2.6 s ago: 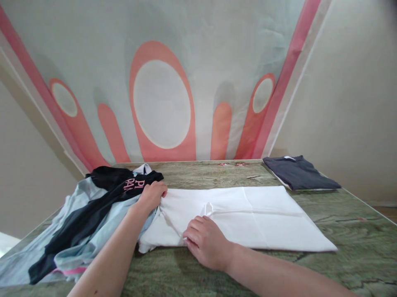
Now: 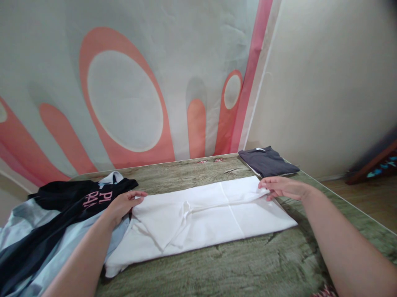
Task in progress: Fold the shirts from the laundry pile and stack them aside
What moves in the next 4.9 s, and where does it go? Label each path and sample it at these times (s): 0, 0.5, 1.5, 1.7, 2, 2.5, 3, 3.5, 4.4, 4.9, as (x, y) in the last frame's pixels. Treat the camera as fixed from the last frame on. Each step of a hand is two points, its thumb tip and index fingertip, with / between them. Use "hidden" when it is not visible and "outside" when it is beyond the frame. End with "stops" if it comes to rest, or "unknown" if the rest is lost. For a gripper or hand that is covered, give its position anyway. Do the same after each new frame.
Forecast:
white shirt: (207, 219) (206, 220) (207, 213) (206, 213) (203, 224) (217, 206) (220, 205) (219, 207) (206, 221) (206, 223)
right hand: (262, 185)/(260, 188) (251, 180)/(250, 180) (258, 178)/(254, 174) (256, 174)/(250, 172) (200, 207)/(184, 208) (183, 218)/(183, 216) (190, 200)/(187, 200) (189, 207)/(184, 206) (192, 195)/(189, 195) (188, 208)/(189, 211)

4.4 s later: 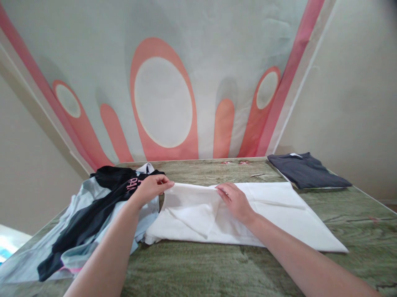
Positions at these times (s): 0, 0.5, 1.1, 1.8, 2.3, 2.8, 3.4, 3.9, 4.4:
white shirt: (233, 220) (232, 222) (236, 213) stops
left hand: (174, 185)/(169, 189) (171, 204)/(163, 206) (210, 214)/(213, 196) (209, 199)/(212, 194) (173, 195)/(171, 200) (169, 214)/(173, 201) (172, 192)/(166, 199) (174, 204)/(174, 206) (177, 212)/(173, 211)
right hand: (219, 192)/(216, 192) (215, 204)/(215, 207) (268, 198)/(258, 194) (296, 193)/(286, 188) (314, 206)/(305, 204) (305, 206)/(297, 197) (296, 193)/(296, 195) (298, 205)/(295, 204) (298, 205)/(299, 205)

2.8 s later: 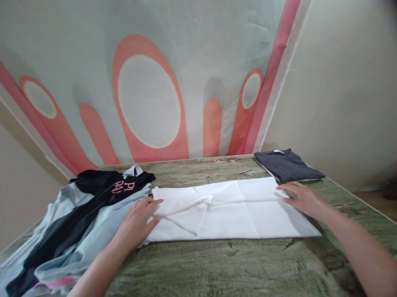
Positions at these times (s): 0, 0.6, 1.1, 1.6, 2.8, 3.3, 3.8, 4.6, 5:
left hand: (157, 216)/(162, 202) (161, 193)/(155, 201) (163, 206)/(163, 207) (166, 213)/(162, 213) (153, 228)/(155, 216) (159, 226)/(161, 217) (166, 219)/(165, 222) (166, 221)/(164, 223) (164, 215)/(165, 216)
right hand: (286, 199)/(279, 190) (278, 187)/(279, 189) (280, 198)/(277, 197) (280, 198)/(281, 198) unknown

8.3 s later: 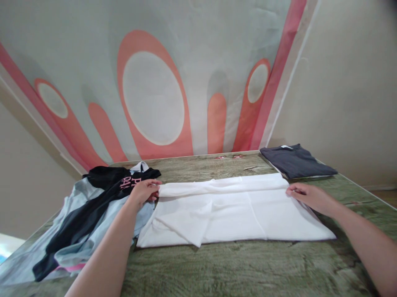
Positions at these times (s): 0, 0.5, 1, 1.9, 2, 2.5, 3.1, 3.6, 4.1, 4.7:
left hand: (163, 187)/(161, 185) (161, 185)/(164, 181) (170, 186)/(169, 184) (170, 227)/(174, 222) (170, 215)/(171, 215) (191, 220)/(198, 208) (189, 219)/(197, 204) (198, 220)/(201, 202) (205, 219)/(200, 195) (204, 217)/(201, 195)

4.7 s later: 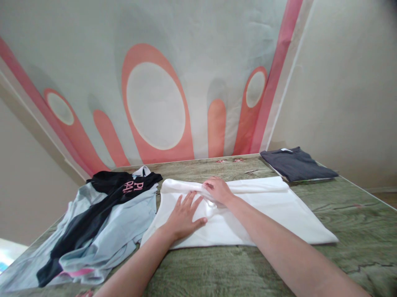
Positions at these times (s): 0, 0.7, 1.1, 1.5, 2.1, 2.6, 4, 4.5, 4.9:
left hand: (205, 220)/(203, 199) (203, 207)/(210, 204) (202, 204)/(204, 205) (202, 209)/(208, 208) (206, 217)/(204, 213) (205, 215)/(207, 213) (207, 212)/(206, 213) (210, 211)/(209, 210) (207, 210)/(206, 209)
right hand: (205, 185)/(204, 187) (215, 211)/(212, 204) (215, 214)/(213, 205) (215, 209)/(215, 208) (216, 208)/(218, 206) (215, 216)/(212, 214) (216, 212)/(211, 212) (214, 216)/(212, 214) (215, 212)/(211, 213)

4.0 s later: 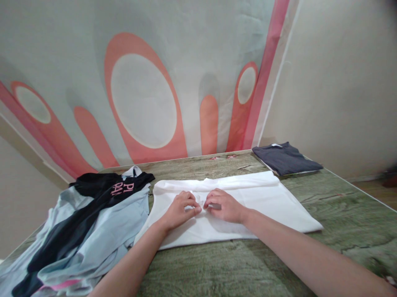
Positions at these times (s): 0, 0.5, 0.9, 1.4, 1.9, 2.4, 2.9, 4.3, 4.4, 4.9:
left hand: (201, 210)/(201, 211) (204, 209)/(203, 208) (201, 209)/(200, 208) (201, 202)/(202, 201) (194, 199)/(197, 195) (192, 203)/(200, 204) (194, 202)/(200, 201) (197, 204)/(202, 202) (197, 204)/(200, 202) (197, 196)/(193, 193)
right hand: (210, 210)/(206, 210) (208, 214)/(206, 212) (209, 211)/(205, 211) (205, 214)/(206, 211) (207, 211)/(201, 202) (202, 213)/(211, 216) (210, 204)/(208, 205) (212, 212)/(202, 207) stops

